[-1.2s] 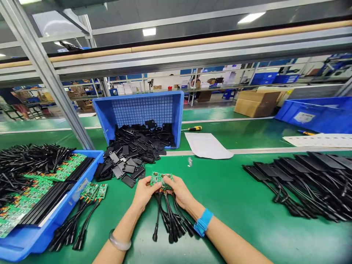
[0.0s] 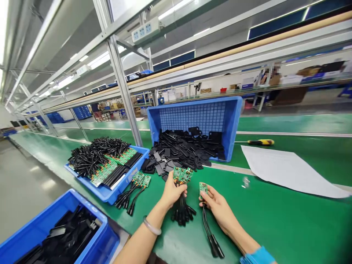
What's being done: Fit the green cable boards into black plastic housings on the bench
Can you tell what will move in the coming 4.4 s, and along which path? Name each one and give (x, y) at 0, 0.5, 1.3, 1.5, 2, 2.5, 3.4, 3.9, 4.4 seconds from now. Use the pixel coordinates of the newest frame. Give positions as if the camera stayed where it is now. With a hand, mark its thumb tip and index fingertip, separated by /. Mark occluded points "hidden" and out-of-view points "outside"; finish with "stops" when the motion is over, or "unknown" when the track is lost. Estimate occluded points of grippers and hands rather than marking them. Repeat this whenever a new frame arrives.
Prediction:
bunch of green cable boards: (182, 189) (130, 191) (138, 184) stops
green circuit board with cables: (203, 192) (205, 187) (198, 178) (194, 180) (195, 182) (193, 184) (193, 183) (197, 193) (198, 195)
black housing base: hidden hidden (187, 180) (186, 179) (190, 181) (191, 184) (191, 183) (197, 192) (197, 194)
left hand: (187, 186)/(180, 173) (146, 182)/(153, 171) (194, 186)/(192, 175) (195, 186)/(193, 176) (197, 183)/(196, 175) (195, 179)/(192, 178) (196, 179)/(193, 177) (204, 199)/(206, 199) (202, 202)/(206, 203)
right hand: (200, 190)/(198, 185) (201, 201)/(199, 186) (208, 187)/(205, 185) (205, 190)/(201, 188) (203, 194)/(200, 191) (198, 194)/(200, 202) (197, 192)/(203, 204) (204, 191)/(200, 193) (203, 192)/(201, 196)

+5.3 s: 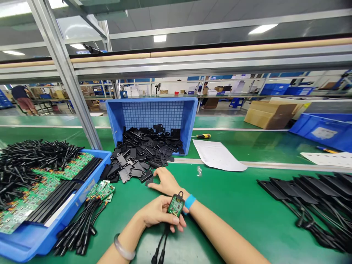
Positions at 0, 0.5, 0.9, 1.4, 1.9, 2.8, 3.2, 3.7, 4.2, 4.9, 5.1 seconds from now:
green circuit board with cables: (175, 206) (168, 191) (169, 194) (170, 201) (169, 200) (221, 193) stops
black housing base: (176, 204) (169, 189) (170, 190) (173, 193) (172, 192) hidden hidden hidden hidden hidden hidden
black housing cover: (150, 178) (173, 173) (174, 193) (172, 195) (171, 193) (220, 187) stops
green circuit board with cables: hidden hidden hidden hidden hidden (97, 188) (168, 181) (171, 173) (163, 181) (165, 188) (165, 188)
black housing base: hidden hidden hidden hidden hidden hidden (151, 174) (154, 179) (159, 180) (164, 186) (164, 186)
left hand: (182, 222)/(187, 212) (178, 198)/(176, 191) (182, 209)/(178, 194) (183, 206)/(179, 197) (182, 203)/(180, 194) (86, 198)/(90, 191) (153, 183)/(155, 177) (159, 178)/(155, 171) (167, 187)/(164, 171) (169, 182)/(166, 180) (169, 182)/(166, 180)
right hand: (151, 185)/(155, 177) (179, 168)/(174, 167) (181, 182)/(181, 183) (179, 185)/(180, 185) (175, 185)/(172, 187) (175, 203)/(167, 195) (174, 192)/(163, 189) (180, 190)/(173, 181) (179, 194)/(168, 187) (171, 199)/(175, 208) (171, 198)/(175, 206)

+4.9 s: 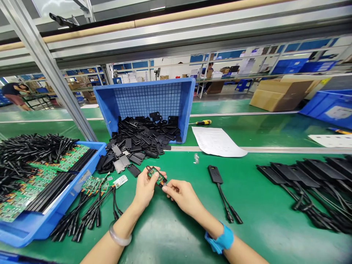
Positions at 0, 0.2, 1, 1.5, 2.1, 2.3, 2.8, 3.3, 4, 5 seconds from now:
green circuit board with cables: (157, 177) (157, 177) (162, 182) (163, 186) (161, 183) (160, 182) (156, 178) (156, 178) (161, 178) (165, 187)
black housing base: (156, 175) (156, 176) (162, 180) (162, 184) (162, 180) (162, 180) (159, 176) (159, 175) (162, 176) (167, 180)
black housing cover: hidden hidden hidden hidden hidden hidden hidden (160, 148) (168, 175) (167, 181)
left hand: (160, 171)/(159, 169) (160, 171)/(158, 169) (168, 179)/(167, 180) (167, 188)/(170, 191) (170, 180)/(166, 182) (169, 178)/(166, 180) (168, 183)/(164, 174) (168, 184)/(163, 172) (175, 190)/(169, 177) (177, 191)/(175, 184)
right hand: (163, 187)/(167, 195) (163, 186)/(167, 194) (167, 179)/(166, 185) (169, 181)/(167, 183) (191, 162)/(189, 165) (196, 156)/(193, 157) (161, 153)/(162, 145) (159, 150)/(163, 146) (173, 166)/(174, 165) (171, 170)/(172, 180)

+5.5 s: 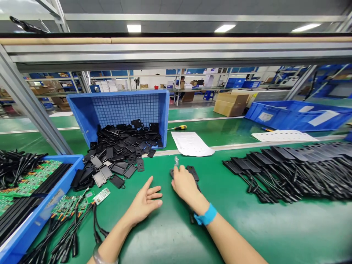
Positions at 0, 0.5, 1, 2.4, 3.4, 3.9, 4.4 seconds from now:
green circuit board with cables: (179, 183) (188, 179) (197, 175) stops
black housing cover: (174, 175) (187, 169) (194, 172) stops
green circuit board with cables: (101, 196) (101, 196) (105, 188) (142, 181) (140, 186) stops
left hand: (163, 202)/(152, 177) (150, 195)/(151, 181) (89, 209)/(95, 200) (142, 184)/(141, 171) (142, 180)/(140, 178) stops
right hand: (175, 178)/(174, 170) (187, 171)/(188, 163) (145, 200)/(140, 195) (154, 185)/(150, 186) (147, 192)/(151, 196) (147, 191)/(151, 200) (147, 192)/(151, 201)

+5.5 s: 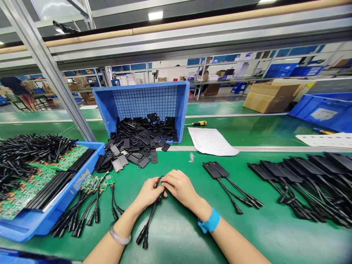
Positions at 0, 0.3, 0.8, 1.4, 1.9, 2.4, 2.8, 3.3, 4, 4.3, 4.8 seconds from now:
green circuit board with cables: (158, 184) (158, 183) (158, 183) (159, 185) (157, 176) (155, 173) (154, 173) (162, 185) (160, 184) (161, 190) (189, 176)
black housing base: (158, 183) (158, 182) (158, 182) (159, 183) (157, 174) (154, 171) (154, 171) (161, 176) (160, 177) hidden hidden
black housing cover: (166, 147) (166, 147) (166, 147) (166, 147) (166, 147) (164, 148) (168, 174) (163, 178) (161, 178) (163, 183) (186, 169)
left hand: (166, 188)/(168, 189) (166, 188)/(168, 189) (165, 188)/(167, 189) (164, 183)/(164, 182) (167, 181)/(163, 172) (164, 176)/(159, 170) (164, 179)/(160, 170) (172, 192)/(169, 176) (171, 188)/(169, 181) (170, 194)/(171, 184) (171, 196)/(166, 173)
right hand: (162, 182)/(161, 184) (162, 182)/(161, 184) (162, 182)/(161, 184) (169, 173)/(169, 177) (176, 150)/(177, 151) (167, 149)/(164, 147) (166, 175)/(166, 175) (165, 176)/(166, 174) (165, 174)/(164, 168) (166, 174)/(167, 181) (189, 173)/(189, 165)

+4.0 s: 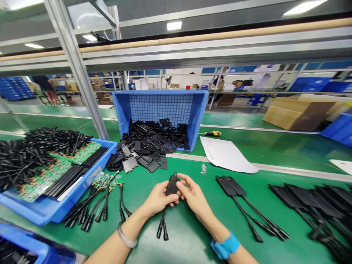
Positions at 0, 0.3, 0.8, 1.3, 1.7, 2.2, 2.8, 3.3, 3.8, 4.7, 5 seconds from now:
green circuit board with cables: (171, 191) (172, 197) (202, 187) (225, 191) stops
black housing cover: (173, 186) (174, 191) (199, 180) (221, 187) stops
green circuit board with cables: (119, 180) (119, 180) (119, 180) (119, 180) (118, 180) (176, 184) (169, 176) (167, 177) (165, 179) stops
black housing base: hidden hidden hidden hidden hidden (156, 166) (168, 180) (164, 175) (165, 178) stops
left hand: (184, 197)/(181, 190) (182, 203)/(182, 193) (183, 206)/(178, 181) (161, 196)/(164, 192) (117, 193)/(119, 188) (156, 179)/(158, 175) (168, 183)/(165, 170) (169, 180)/(167, 167) (169, 175)/(166, 173) stops
right hand: (178, 182)/(176, 176) (178, 182)/(178, 189) (203, 185)/(202, 175) (187, 190)/(181, 187) (175, 198)/(169, 197) (171, 190)/(166, 189) (187, 186)/(174, 179) (182, 187)/(173, 179) (174, 190)/(173, 190) (172, 188)/(173, 198) (173, 186)/(175, 196)

